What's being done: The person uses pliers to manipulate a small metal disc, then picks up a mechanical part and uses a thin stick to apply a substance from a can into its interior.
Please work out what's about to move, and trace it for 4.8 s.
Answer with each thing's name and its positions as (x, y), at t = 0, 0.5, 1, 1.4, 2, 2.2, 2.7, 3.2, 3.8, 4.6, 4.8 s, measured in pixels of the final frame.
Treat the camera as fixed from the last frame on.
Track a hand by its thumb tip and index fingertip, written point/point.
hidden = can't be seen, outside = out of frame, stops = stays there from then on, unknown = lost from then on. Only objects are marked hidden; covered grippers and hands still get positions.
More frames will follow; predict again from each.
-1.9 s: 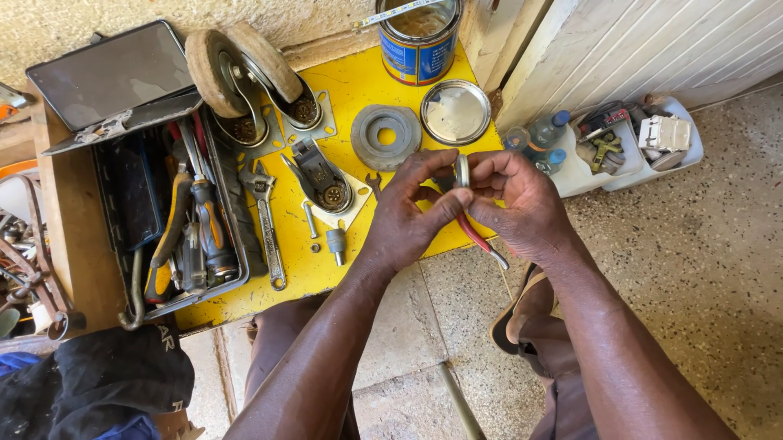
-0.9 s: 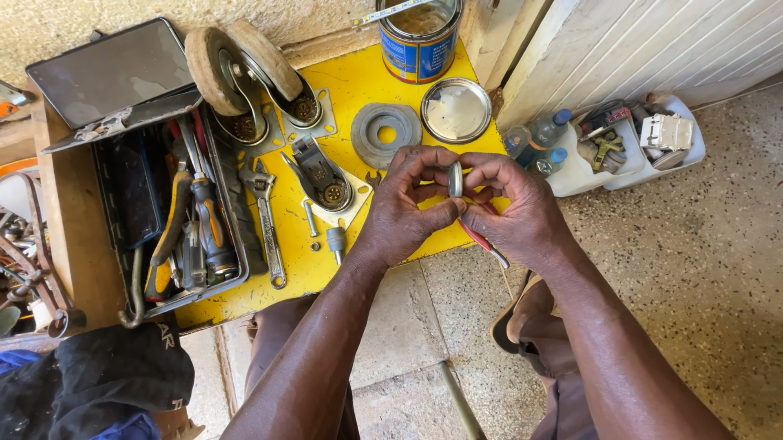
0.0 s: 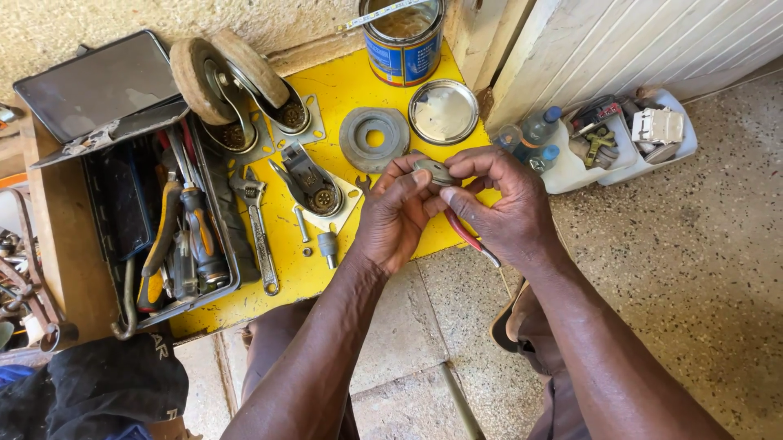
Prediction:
pair of small metal discs: (436, 172) (439, 173) (441, 171) (445, 169) (441, 169) (438, 169) (444, 163) (443, 171) (448, 177) stops
left hand: (422, 176)/(423, 163) (419, 174)/(429, 168) (417, 171)/(435, 165) (419, 167)/(444, 152) (418, 172)/(434, 149) (418, 172)/(426, 143) (430, 178)/(437, 137) (444, 190)/(433, 139) (449, 198)/(437, 151) (454, 204)/(438, 148) (456, 204)/(440, 149)
right hand: (450, 190)/(456, 171) (446, 188)/(453, 168) (449, 183)/(453, 161) (454, 176)/(457, 157) (450, 178)/(452, 160) (450, 181)/(452, 164) (456, 183)/(460, 162) (449, 198)/(453, 168) (455, 201)/(454, 153) (453, 209)/(454, 158) (452, 210)/(452, 158)

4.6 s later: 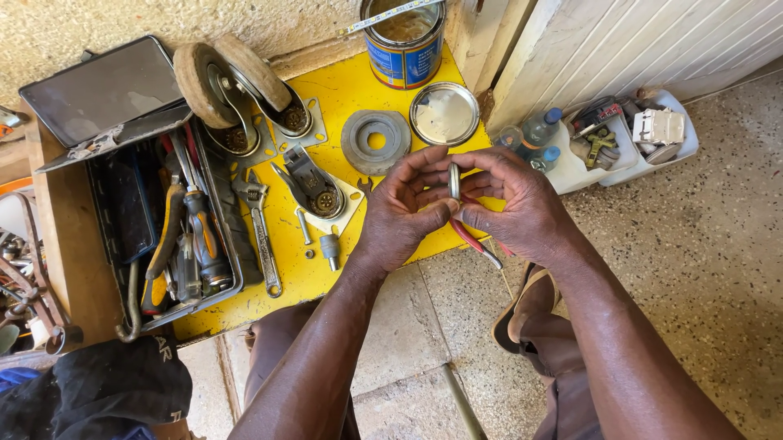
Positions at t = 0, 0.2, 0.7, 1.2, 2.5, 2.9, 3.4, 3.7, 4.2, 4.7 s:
pair of small metal discs: (454, 182) (454, 182) (448, 184) (449, 179) (417, 193) (425, 198) (412, 204) stops
left hand: (456, 205)/(439, 150) (458, 205)/(442, 151) (453, 205)/(437, 142) (452, 200)/(437, 146) (412, 203)/(415, 164) (413, 210)/(420, 175) (385, 210)/(403, 176) (335, 218)/(357, 185) (392, 290)/(401, 291) (501, 381)/(488, 371)
right hand: (455, 211)/(455, 159) (454, 211)/(454, 160) (447, 211)/(451, 151) (455, 202)/(453, 153) (426, 226)/(430, 181) (428, 221)/(428, 184) (425, 218)/(424, 182) (452, 184)/(449, 162) (446, 170)/(445, 162) (555, 19)/(534, 40)

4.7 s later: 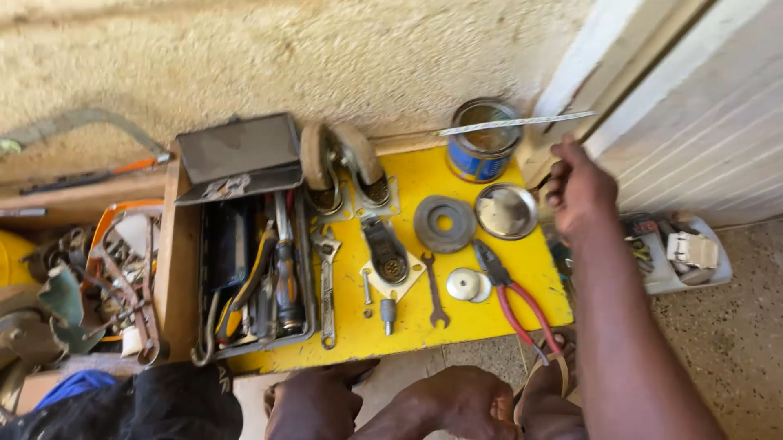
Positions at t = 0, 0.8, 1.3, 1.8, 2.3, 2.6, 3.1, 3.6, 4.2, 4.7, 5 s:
long thin white stick: (516, 122) (553, 139) (562, 118) (531, 121) (518, 126) (530, 123) (534, 117) (508, 133) (510, 132) (510, 140) (509, 142)
metal caster bracket without wheel: (387, 257) (387, 257) (365, 241) (371, 241) stops
left hand: (515, 432)/(502, 427) (342, 259)/(332, 228) (344, 227)/(347, 211) (354, 223)/(358, 221) (356, 221)/(361, 221) (354, 221)/(360, 220) (398, 304)/(390, 280) (367, 288)/(360, 275) (354, 277)/(338, 237) (349, 270)/(337, 225) (357, 272)/(340, 227)
right hand: (568, 137)/(551, 149) (563, 128)/(576, 151) (559, 122)/(568, 111) (496, 104)/(524, 108) (489, 127)/(491, 114) (492, 118)/(490, 112) (512, 117)/(505, 106) (483, 129)/(482, 119) (491, 125)/(486, 132) (494, 138)/(491, 130) (492, 140)/(490, 131)

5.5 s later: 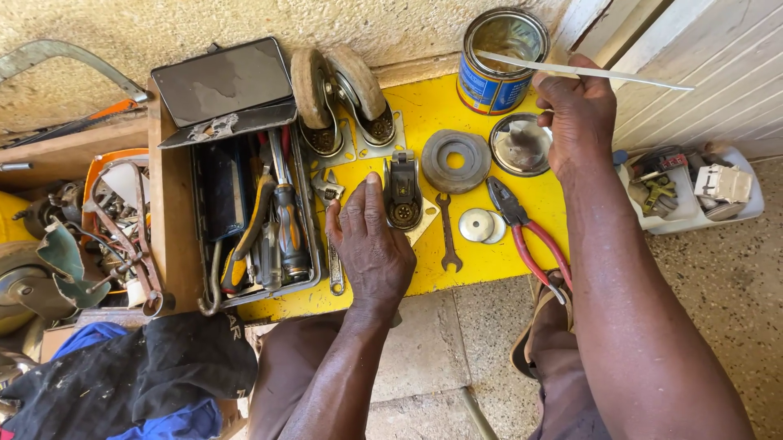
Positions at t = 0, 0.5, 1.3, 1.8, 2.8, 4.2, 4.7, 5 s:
long thin white stick: (584, 71) (579, 73) (579, 73) (579, 73) (622, 76) (571, 272) (570, 262) (572, 268)
metal caster bracket without wheel: (404, 197) (404, 197) (404, 197) (404, 197) (404, 197) (403, 207) (410, 213) (412, 212)
small grey socket bit: (396, 319) (396, 319) (373, 258) hidden hidden hidden hidden hidden
left hand: (386, 229)/(373, 178) (381, 224)/(373, 174) (313, 208)/(314, 156) (362, 225)/(346, 173) (397, 231)/(366, 169) (379, 183)/(386, 164) (387, 188)/(390, 168) (390, 187)/(393, 167)
right hand: (535, 80)/(563, 54) (410, 344)/(406, 319) (370, 269)/(389, 256) (549, 155)/(555, 158) (624, 65)/(609, 59) (516, 260)/(518, 244) (522, 247)/(522, 231) (532, 250)/(525, 235)

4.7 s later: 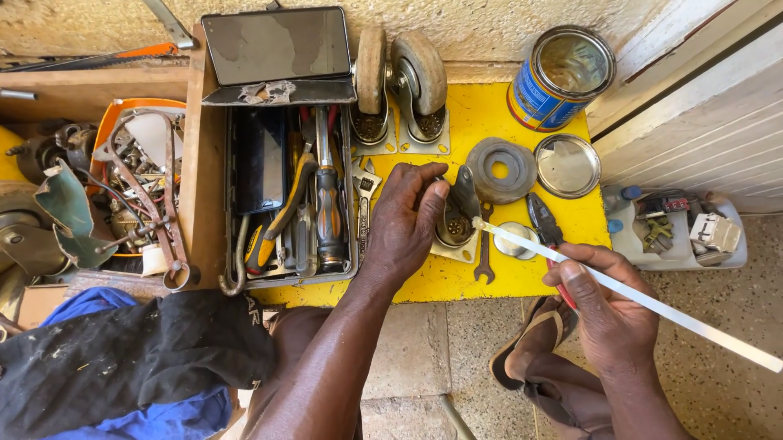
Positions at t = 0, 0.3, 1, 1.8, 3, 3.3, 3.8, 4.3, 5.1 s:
long thin white stick: (625, 291) (627, 298) (597, 305) (582, 333) (593, 297) (585, 308) (605, 313) (596, 298) (589, 329)
left hand: (442, 187)/(443, 167) (445, 187)/(447, 167) (443, 186)/(452, 178) (440, 181)/(449, 179) (438, 182)/(454, 177) (435, 182)/(452, 176) (436, 182)/(453, 176) (434, 180)/(453, 174) (449, 190)/(455, 183)
right hand: (566, 267)/(564, 251) (577, 273)/(566, 256) (561, 282)/(542, 261) (529, 300)/(517, 274) (541, 273)/(520, 258) (523, 280)/(506, 261) (530, 287)/(512, 268) (520, 273)/(503, 263) (513, 284)/(501, 267)

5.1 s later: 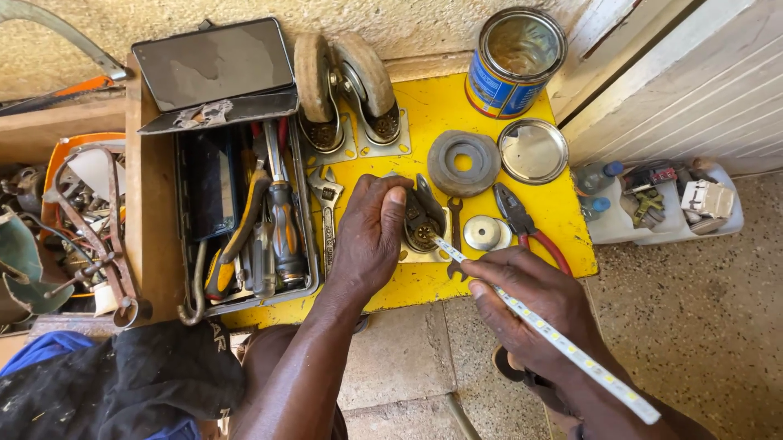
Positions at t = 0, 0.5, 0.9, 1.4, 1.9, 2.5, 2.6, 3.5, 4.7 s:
long thin white stick: (541, 325) (513, 325) (488, 352) (509, 346) (578, 315) (591, 293) (589, 294) (574, 261) (578, 263)
left hand: (399, 193)/(411, 184) (394, 194)/(402, 205) (397, 195)/(395, 211) (398, 198)/(397, 211) (401, 200)/(398, 204) (405, 256)/(403, 185) (409, 255)/(403, 190) (403, 247)/(414, 204) (401, 247)/(412, 204)
right hand: (474, 283)/(460, 266) (461, 280)/(454, 256) (451, 305)/(450, 281) (464, 288)/(458, 270) (490, 261)/(488, 248) (501, 256)/(494, 245) (502, 259)/(495, 246) (504, 253)/(498, 236) (492, 242)/(493, 234)

